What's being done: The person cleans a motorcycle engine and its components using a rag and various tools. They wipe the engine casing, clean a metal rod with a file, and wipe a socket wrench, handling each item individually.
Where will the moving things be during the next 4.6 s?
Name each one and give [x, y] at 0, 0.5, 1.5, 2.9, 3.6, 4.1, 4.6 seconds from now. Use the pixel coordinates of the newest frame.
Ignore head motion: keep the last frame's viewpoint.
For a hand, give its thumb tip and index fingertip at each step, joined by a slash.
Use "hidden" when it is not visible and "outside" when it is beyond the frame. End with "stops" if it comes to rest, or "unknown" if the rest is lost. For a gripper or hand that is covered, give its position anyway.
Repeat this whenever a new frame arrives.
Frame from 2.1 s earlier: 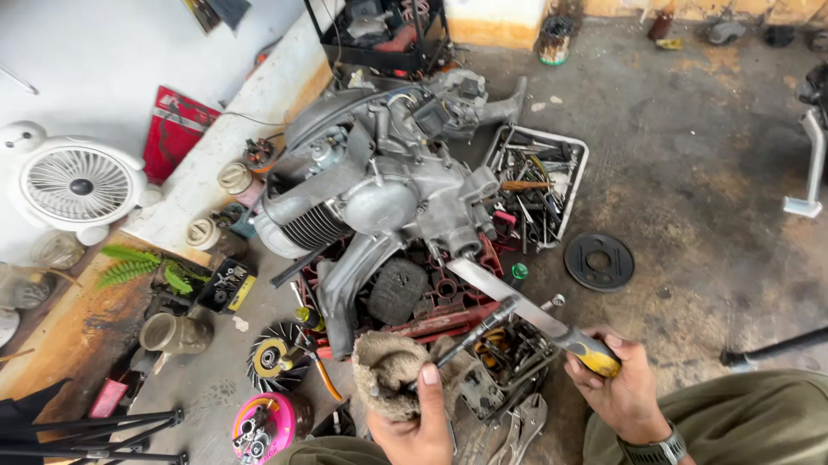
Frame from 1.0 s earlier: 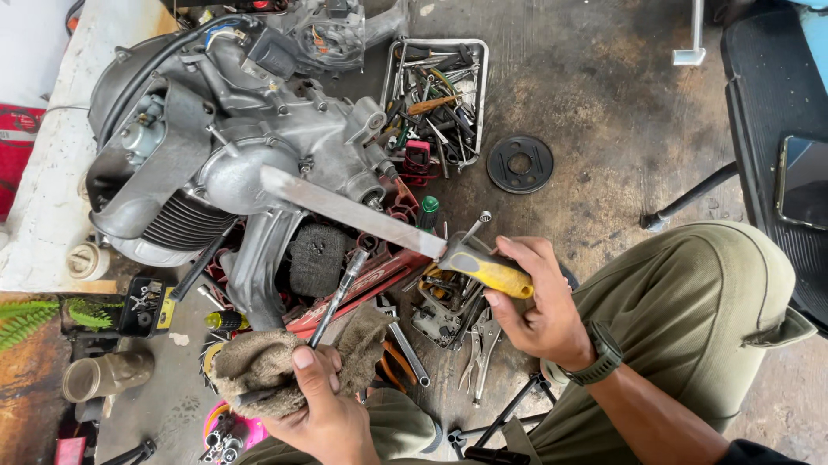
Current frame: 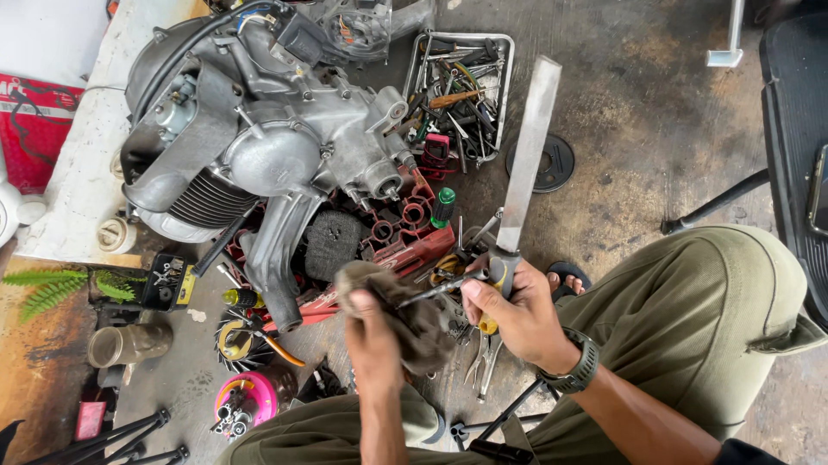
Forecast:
flat file with yellow handle: [519, 196] [477, 214] [413, 273] [434, 293] [436, 298] [428, 283] [467, 249]
dirty beige rag: [401, 316] [365, 334] [327, 339] [407, 314] [403, 310] [426, 327] [373, 333]
metal rod with socket end: [437, 289] [457, 287] hidden hidden hidden hidden [406, 322]
left hand: [359, 304]/[384, 288] [441, 311]/[441, 284] [393, 341]/[396, 339] [407, 354]/[406, 362] [396, 354]/[398, 357] [442, 345]/[437, 355] [410, 345]/[409, 347]
right hand: [473, 290]/[471, 293] [451, 308]/[465, 313] [455, 344]/[438, 286] [479, 362]/[457, 302] [480, 371]/[459, 308] [471, 340]/[447, 287] [492, 339]/[485, 271]

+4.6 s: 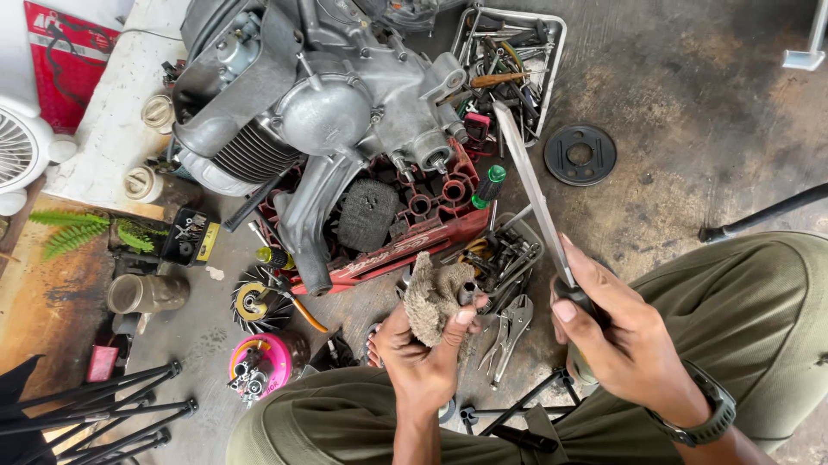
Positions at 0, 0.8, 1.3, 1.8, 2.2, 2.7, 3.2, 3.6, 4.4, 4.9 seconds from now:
flat file with yellow handle: [545, 222] [499, 295] [487, 291] [487, 277] [491, 298] [475, 274] [475, 275] [477, 294] [497, 271] [482, 295]
dirty beige rag: [431, 300] [440, 297] [441, 283] [455, 286] [442, 287] [444, 283] [374, 314] [431, 293] [436, 290] [416, 281]
left hand: [470, 315]/[468, 317] [477, 316]/[463, 336] [431, 319]/[436, 322] [446, 316]/[455, 318] [435, 318]/[442, 321] [439, 327]/[438, 322] [446, 301]/[445, 311] [461, 295]/[442, 310] [433, 316]/[455, 276] [440, 311]/[420, 286]
right hand: [563, 317]/[561, 247] [544, 378]/[525, 314] [529, 373]/[508, 308] [522, 350]/[500, 290] [525, 374]/[503, 314] [511, 351]/[491, 295] [510, 352]/[491, 294] [513, 377]/[496, 315] [526, 363]/[515, 297] [520, 393]/[507, 328]

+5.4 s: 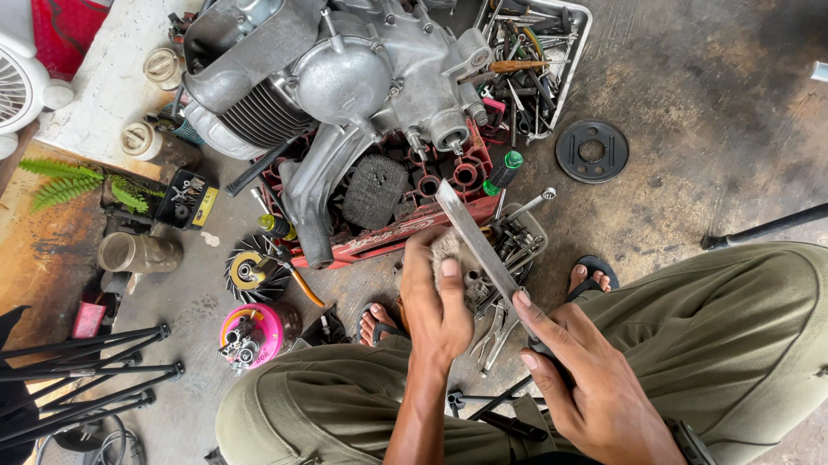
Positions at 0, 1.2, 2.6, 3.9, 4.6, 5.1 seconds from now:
flat file with yellow handle: [498, 271] [493, 278] [523, 312] [519, 298] [490, 285] [477, 263]
dirty beige rag: [450, 252] [374, 293] [370, 331] [380, 330] [361, 329] [356, 319]
metal rod with socket end: hidden hidden [487, 281] [493, 281] [473, 291] [462, 273]
left hand: [446, 269]/[449, 241] [471, 281]/[472, 274] [489, 291]/[475, 301] [489, 287]/[479, 304] [460, 281]/[457, 294] [460, 266]/[450, 268]
right hand: [530, 368]/[518, 303] [531, 365]/[513, 304] [546, 377]/[533, 319] [540, 363]/[531, 307] [517, 352]/[505, 301] [504, 310]/[487, 288]

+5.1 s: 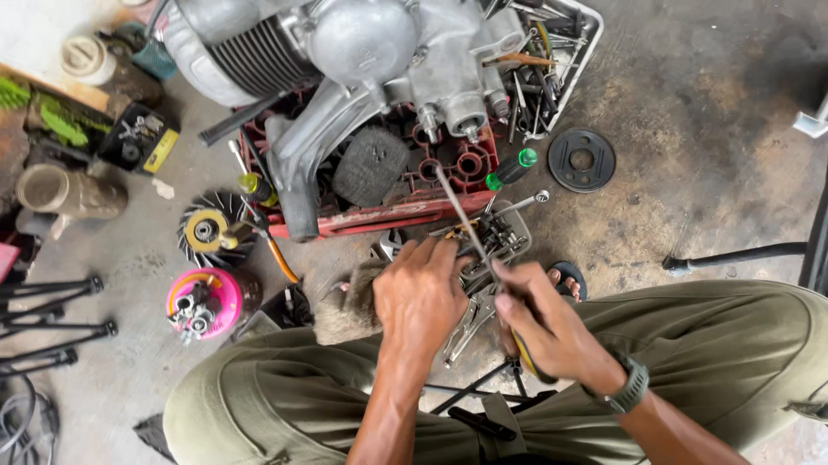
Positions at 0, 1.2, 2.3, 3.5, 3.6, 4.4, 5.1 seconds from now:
flat file with yellow handle: [485, 261] [496, 275] [495, 269] [498, 271] [497, 259] stops
dirty beige rag: [349, 307] [357, 315] [357, 319] [358, 313] [364, 313] stops
metal rod with socket end: [471, 270] [476, 280] [477, 282] [478, 279] [483, 268] stops
left hand: [470, 262]/[458, 263] [473, 271]/[460, 284] [470, 272]/[459, 286] [474, 272]/[466, 271] [486, 278]/[473, 278] [493, 281]/[480, 278] [495, 285]/[478, 276]
right hand: [509, 314]/[492, 288] [515, 321]/[502, 297] [511, 315]/[500, 294] [523, 319]/[506, 297] [523, 310]/[507, 288] stops

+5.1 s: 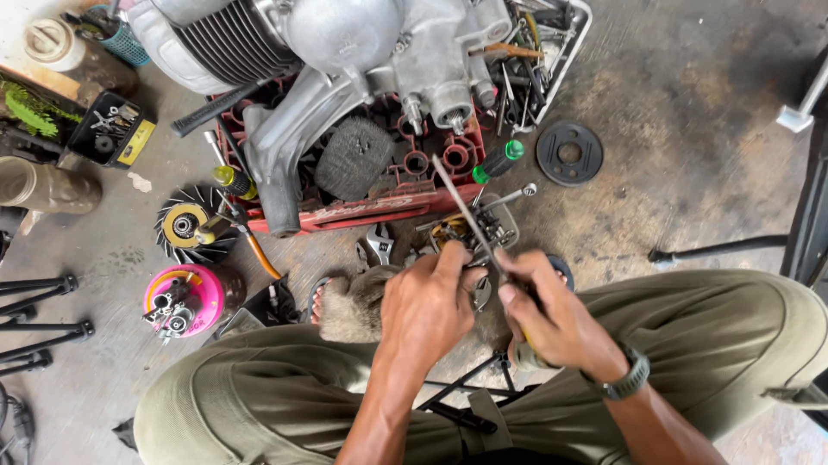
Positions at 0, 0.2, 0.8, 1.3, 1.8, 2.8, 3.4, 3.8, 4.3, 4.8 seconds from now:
dirty beige rag: [354, 307] [356, 300] [361, 286] [356, 288] [354, 292] [357, 294] [352, 297] stops
left hand: [483, 280]/[465, 270] [483, 274]/[469, 268] [488, 269]/[477, 265] [489, 271]/[478, 262] [483, 267]/[472, 264] [476, 268]/[471, 273] [486, 271]/[472, 267] [475, 265]/[468, 262] [479, 265]/[470, 262] [483, 266]/[470, 265]

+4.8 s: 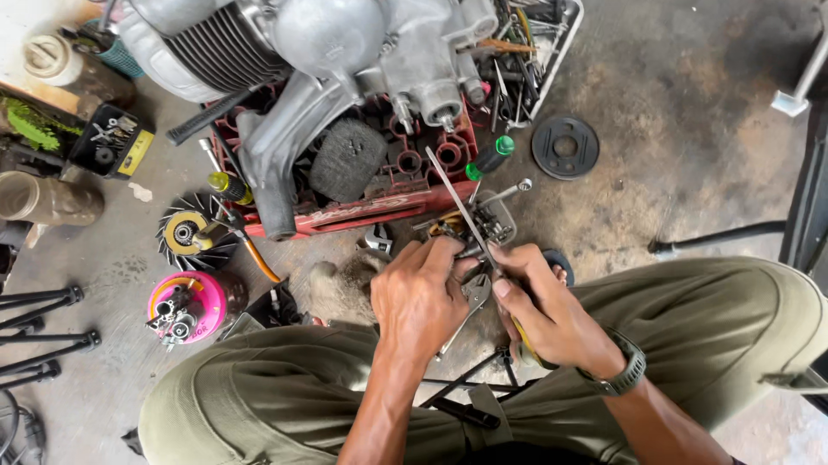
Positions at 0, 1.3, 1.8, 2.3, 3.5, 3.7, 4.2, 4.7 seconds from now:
left hand: [474, 262]/[461, 261] [447, 256]/[450, 265] [453, 257]/[450, 262] [471, 255]/[460, 259] [453, 258]/[453, 262] [465, 250]/[452, 257] stops

